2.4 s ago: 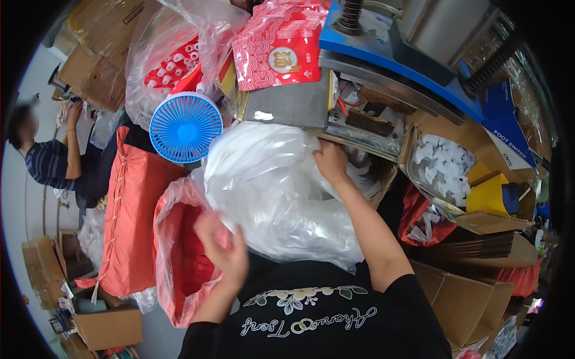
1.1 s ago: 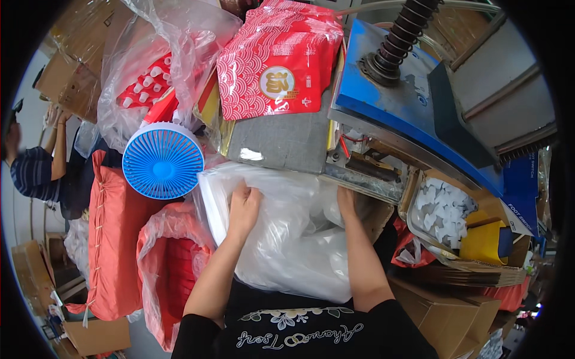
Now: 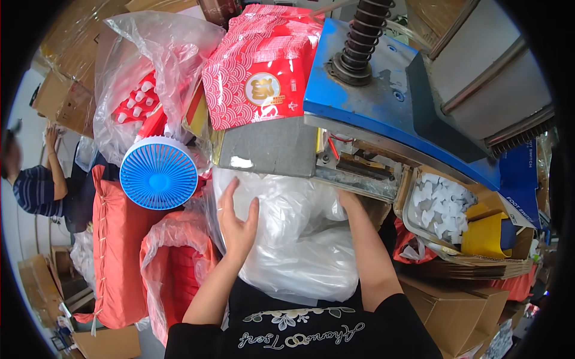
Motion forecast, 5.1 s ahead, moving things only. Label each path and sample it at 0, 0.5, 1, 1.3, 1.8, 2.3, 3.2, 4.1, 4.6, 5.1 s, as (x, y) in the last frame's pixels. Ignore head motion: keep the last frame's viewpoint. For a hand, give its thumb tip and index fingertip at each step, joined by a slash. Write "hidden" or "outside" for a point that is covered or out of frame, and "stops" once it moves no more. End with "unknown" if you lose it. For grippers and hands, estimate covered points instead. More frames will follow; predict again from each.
large clear plastic bag: (289, 233) (291, 237) (295, 237) (298, 240) (294, 246) (288, 233) (286, 232) (292, 226) (289, 243) (293, 245)
left hand: (256, 198)/(233, 176) (254, 173)/(244, 161) (254, 178)/(247, 165) (263, 182)/(258, 169) (273, 187)/(270, 176) (227, 191)/(222, 182) (240, 233)/(244, 224) (229, 222)/(216, 206) (274, 236)/(250, 215) (273, 237)/(248, 215)
right hand: (329, 175)/(337, 164) (327, 173)/(332, 165) (335, 178)/(341, 168) (335, 177)/(336, 172) (317, 184)/(322, 178) (341, 190)/(343, 184) (276, 293)/(272, 266) (323, 212)/(322, 211) (278, 205)/(278, 205) (321, 192)/(318, 195)

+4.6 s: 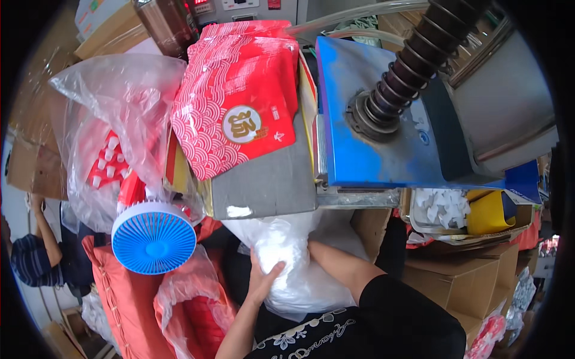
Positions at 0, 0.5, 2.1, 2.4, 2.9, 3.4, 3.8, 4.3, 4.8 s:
large clear plastic bag: (296, 262) (301, 263) (293, 257) (293, 258) (298, 257) (295, 263) (291, 262) (296, 254) (302, 243)
left hand: (283, 263)/(252, 246) (282, 264)/(250, 246) (271, 201)/(273, 203) (266, 208)/(278, 206) (255, 202)/(262, 199) (266, 243)/(273, 237) (251, 241)/(268, 233) (253, 237)/(263, 230) (252, 233)/(260, 224)
right hand: (276, 226)/(275, 226) (314, 202)/(311, 206) (319, 190)/(306, 193) (305, 197)/(295, 199) (324, 197)/(312, 201) (299, 220)/(280, 228) (292, 217)/(276, 228) (302, 176)/(285, 180) (314, 251)/(314, 244)

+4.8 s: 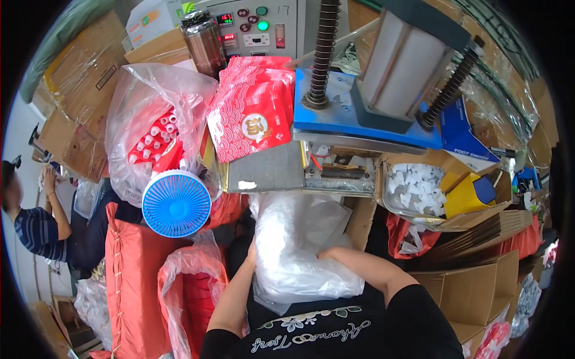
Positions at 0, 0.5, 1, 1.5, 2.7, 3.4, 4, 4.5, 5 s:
large clear plastic bag: (301, 249) (292, 241) (292, 236) (292, 234) (288, 246) (303, 244) (301, 251) (302, 251) (293, 244)
left hand: (256, 234)/(264, 229) (246, 221)/(244, 216) (259, 262)/(266, 257) (260, 255)/(270, 251) (282, 286)/(280, 276) (273, 279)/(258, 273) (278, 286)/(288, 291) (273, 295)/(278, 294) (239, 278)/(242, 275)
right hand: (311, 257)/(312, 252) (301, 265)/(301, 242) (328, 281)/(312, 261) (327, 281)/(309, 263) (324, 285)/(308, 285) (364, 296)/(354, 290) (360, 312)/(355, 309) (361, 316)/(354, 314) (354, 304)/(350, 297)

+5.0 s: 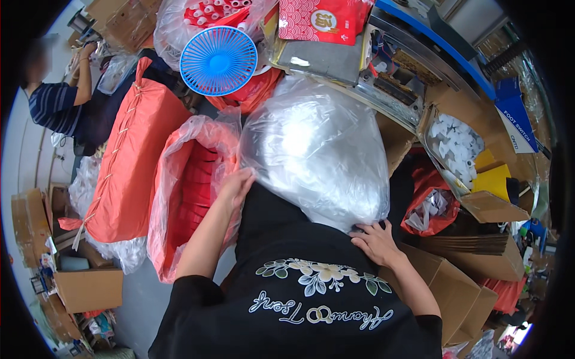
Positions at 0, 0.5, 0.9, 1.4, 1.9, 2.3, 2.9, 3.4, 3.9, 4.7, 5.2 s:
large clear plastic bag: (319, 153) (333, 153) (333, 152) (336, 159) (332, 162) (331, 168) (334, 177) (332, 181) (337, 176) (339, 179) (335, 171)
left hand: (249, 170)/(253, 168) (269, 130)/(268, 132) (271, 146)/(262, 116) (296, 100)/(292, 101) (298, 105)/(298, 96) (320, 101)/(320, 89) (330, 86)/(329, 75) (330, 81)/(328, 71) (328, 66)/(325, 56) (331, 53)/(326, 43) (324, 49)/(319, 40)
right hand: (355, 242)/(352, 235) (373, 198)/(373, 185) (400, 191)/(409, 174) (403, 166)/(403, 163) (401, 164)/(411, 157) (408, 167)/(412, 163) (418, 168)/(415, 166) (418, 170)/(409, 164) (405, 163)/(407, 161) (405, 174)/(401, 175) (399, 170)/(401, 165)

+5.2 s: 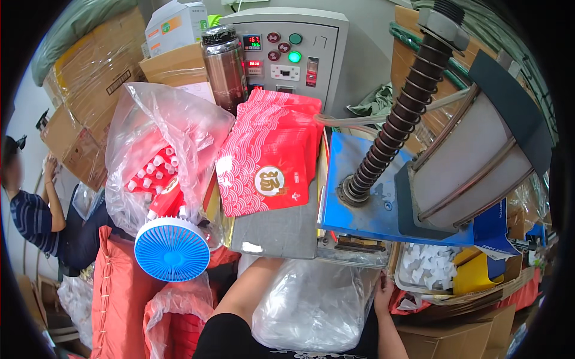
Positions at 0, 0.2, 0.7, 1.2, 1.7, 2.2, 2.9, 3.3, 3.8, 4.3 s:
large clear plastic bag: (313, 303) (313, 304) (306, 303) (302, 303) (299, 301) (313, 275) (313, 294) (308, 288) (310, 292) (311, 295)
stack of red printed pouches: (270, 151) (270, 151) (270, 151) (270, 151) (270, 151) (270, 151) (270, 151) (270, 151) (266, 146) (282, 155)
red printed pouch: (264, 178) (264, 178) (264, 178) (264, 178) (264, 178) (264, 178) (264, 178) (264, 178) (260, 172) (283, 193)
left hand: (279, 183)/(272, 172) (294, 199)/(288, 188) (302, 229)/(297, 218) (294, 236)/(290, 218) (297, 233)/(295, 217) (284, 230)/(283, 217) (263, 281)/(268, 279) (250, 278)/(248, 271) (272, 152)/(265, 131) (299, 179)/(300, 156)
right hand: (377, 277)/(379, 270) (379, 277)/(383, 268) (318, 300)/(319, 287) (326, 286)/(331, 279) (297, 289)/(299, 288) (303, 295)/(305, 291) (310, 331)/(310, 319) stops

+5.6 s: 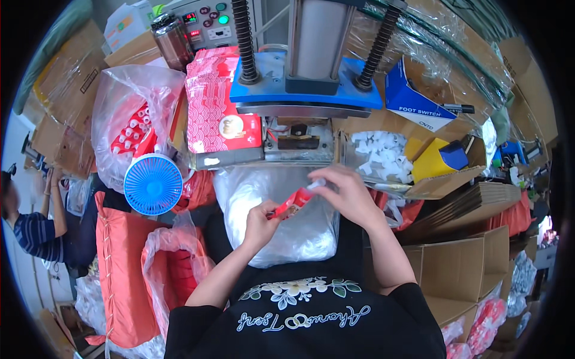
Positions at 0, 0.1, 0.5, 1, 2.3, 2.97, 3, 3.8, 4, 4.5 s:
red printed pouch: (291, 205) (295, 209) (301, 185) (297, 168) hidden hidden hidden hidden hidden hidden
red printed pouch: (225, 122) (225, 122) (225, 122) (225, 122) (311, 199) (309, 170) (309, 169) (286, 217) stops
white plastic spout: (316, 185) (310, 193) (303, 143) hidden hidden hidden hidden hidden hidden hidden
white plastic spout: hidden hidden hidden (360, 168) (325, 183) hidden hidden hidden hidden hidden
left hand: (286, 212)/(283, 210) (289, 216)/(287, 214) (299, 178)/(299, 182) (291, 156)/(288, 157) (299, 198)/(301, 197) (290, 154)/(296, 157) (290, 155)/(295, 158) outside outside (279, 355)/(285, 358)
right hand: (318, 189)/(315, 176) (309, 197)/(306, 184) (332, 166)/(334, 150) (363, 170)/(366, 162) (324, 189)/(319, 177) (360, 155)/(357, 149) (361, 155)/(358, 150) (364, 144)/(364, 138) (364, 141)/(364, 135) (360, 147)/(358, 140)

